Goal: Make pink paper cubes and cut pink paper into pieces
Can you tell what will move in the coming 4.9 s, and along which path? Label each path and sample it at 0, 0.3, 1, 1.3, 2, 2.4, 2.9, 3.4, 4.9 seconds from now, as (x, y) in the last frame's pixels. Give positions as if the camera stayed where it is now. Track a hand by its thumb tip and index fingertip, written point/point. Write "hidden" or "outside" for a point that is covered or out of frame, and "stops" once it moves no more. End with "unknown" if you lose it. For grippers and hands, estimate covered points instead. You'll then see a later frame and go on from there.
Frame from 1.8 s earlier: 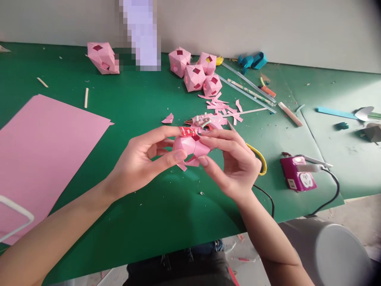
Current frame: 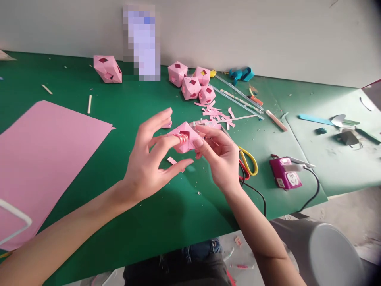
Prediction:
partly assembled pink paper cube: (183, 137) (182, 141) (188, 146) (188, 146) (186, 142) (185, 143) (185, 147) stops
left hand: (192, 162)/(185, 142) (185, 154)/(185, 143) (187, 152)/(188, 142) (187, 155)/(188, 144) (187, 161)/(187, 140) (188, 160)/(189, 140) (192, 166)/(189, 147) stops
right hand: (193, 142)/(195, 129) (194, 139)/(193, 134) (200, 135)/(198, 135) (201, 137)/(198, 135) (199, 141)/(198, 134) (196, 144)/(195, 135) (198, 140)/(196, 138) (197, 143)/(197, 138) (193, 151)/(194, 141)

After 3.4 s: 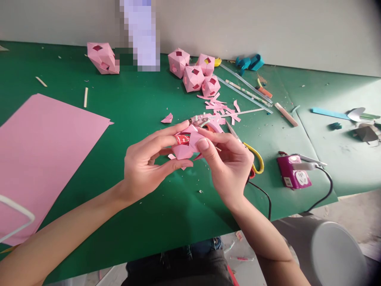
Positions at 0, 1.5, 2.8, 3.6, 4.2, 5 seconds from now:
partly assembled pink paper cube: (184, 145) (183, 144) (187, 145) (185, 145) (187, 144) (174, 152)
folded pink paper pyramid piece: (196, 141) (195, 143) (199, 143) (197, 143) (204, 143) (188, 157)
left hand: (193, 165)/(191, 140) (194, 167)/(190, 141) (194, 164)/(197, 139) (195, 166)/(193, 142) (192, 167)/(193, 143) (182, 135)/(190, 136)
right hand: (199, 140)/(199, 134) (195, 149)/(195, 137) (204, 143)/(202, 134) (200, 147)/(199, 134) (210, 142)/(205, 133) (186, 165)/(191, 149)

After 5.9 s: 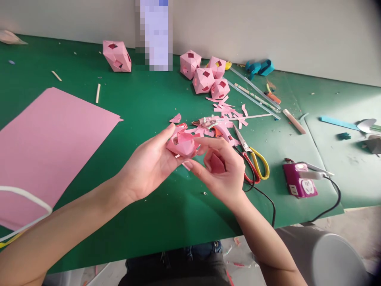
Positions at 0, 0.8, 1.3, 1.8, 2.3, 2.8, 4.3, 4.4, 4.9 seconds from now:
partly assembled pink paper cube: (182, 143) (183, 146) (183, 146) (184, 147) (191, 134) (200, 129) (188, 127) (186, 128) (194, 131)
folded pink paper pyramid piece: (217, 164) (215, 166) (214, 165) (215, 162) (230, 152) (222, 157) (218, 158) (219, 156) (228, 135)
left hand: (176, 123)/(196, 127) (178, 130)/(187, 132) (182, 128)/(190, 135) (185, 138)/(189, 127) (180, 120)/(196, 129) (198, 139)/(200, 129) (178, 120)/(183, 114) (178, 120)/(182, 111) (191, 158)/(193, 118)
right hand: (185, 161)/(193, 143) (189, 157)/(186, 143) (187, 157)/(181, 145) (186, 155)/(186, 146) (204, 148)/(205, 136) (206, 140)/(210, 138) (228, 122)/(206, 137) (228, 125)/(210, 134) (231, 133)/(232, 127)

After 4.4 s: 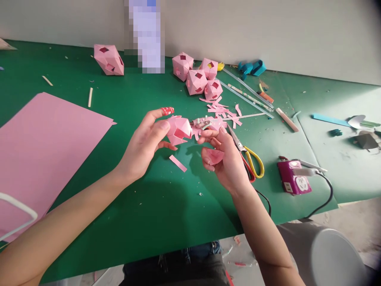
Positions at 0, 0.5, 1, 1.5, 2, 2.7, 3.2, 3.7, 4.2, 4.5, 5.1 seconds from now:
partly assembled pink paper cube: (179, 130) (185, 133) (183, 139) (182, 143) (184, 141) (178, 147) (172, 152) (170, 154) (171, 150) (175, 152) (175, 150)
folded pink paper pyramid piece: (213, 156) (219, 136) (208, 148) (211, 147) (209, 146) (210, 141) (204, 148) (200, 154) (192, 160) (190, 158) (192, 156)
left hand: (170, 122)/(174, 113) (184, 160)/(182, 120) (182, 158)/(171, 154) (179, 160)/(177, 164) (181, 163)/(176, 151) (165, 130)/(182, 127) (172, 144)/(185, 135) (170, 143)/(179, 135) (161, 127)/(176, 131) (159, 128)/(180, 135) (159, 131)/(177, 133)
right hand: (219, 125)/(203, 135) (222, 134)/(223, 128) (203, 157)/(212, 139) (206, 159)/(216, 136) (208, 154)/(214, 132) (211, 147)/(216, 125) (202, 160)/(210, 129) (197, 169)/(206, 145) (191, 173)/(199, 149) (187, 171)/(196, 150) (191, 166)/(195, 149)

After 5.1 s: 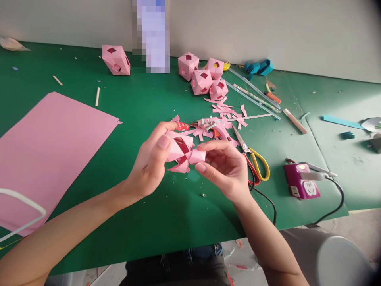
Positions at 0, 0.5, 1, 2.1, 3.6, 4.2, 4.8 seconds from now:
partly assembled pink paper cube: (179, 150) (181, 151) (183, 152) (181, 153) (182, 156) (184, 160) (185, 164)
folded pink paper pyramid piece: (197, 156) (193, 158) (194, 156) (193, 157) (192, 162) (193, 165) (193, 165)
left hand: (164, 131)/(181, 133) (176, 139)/(185, 134) (183, 142)/(187, 134) (191, 141)/(195, 139) (183, 143)/(194, 146) (187, 143)/(196, 150) (192, 147)/(200, 154)
right hand: (195, 167)/(200, 150) (192, 170)/(196, 150) (192, 167)/(197, 146) (192, 165)/(195, 153) (190, 169)/(191, 158) (190, 175)/(195, 163) (192, 174)/(193, 166)

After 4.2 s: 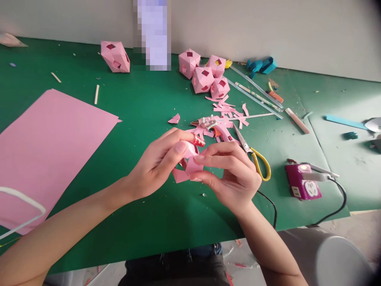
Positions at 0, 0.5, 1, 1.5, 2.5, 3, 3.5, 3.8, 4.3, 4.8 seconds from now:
partly assembled pink paper cube: (184, 160) (185, 164) (189, 163) (183, 155) (190, 153) (191, 152) (192, 152) (191, 151) (190, 149) (190, 147)
folded pink paper pyramid piece: (193, 165) (193, 165) (197, 163) (193, 153) (212, 156) (210, 154) (210, 154) (207, 154) (205, 154) (205, 152)
left hand: (187, 143)/(197, 150) (192, 147)/(200, 154) (192, 148)/(202, 153) (179, 131)/(196, 125) (188, 155)/(196, 138) (191, 159)/(199, 135) (193, 161)/(201, 138) (196, 165)/(201, 140) (195, 168)/(202, 138) (192, 166)/(200, 134)
right hand: (190, 176)/(196, 164) (193, 174)/(194, 166) (188, 179)/(204, 148) (193, 165)/(194, 148) (203, 163)/(208, 147) (199, 167)/(209, 141) (197, 167)/(208, 146) (194, 167)/(205, 145) (204, 165)/(202, 143) (205, 162)/(207, 139)

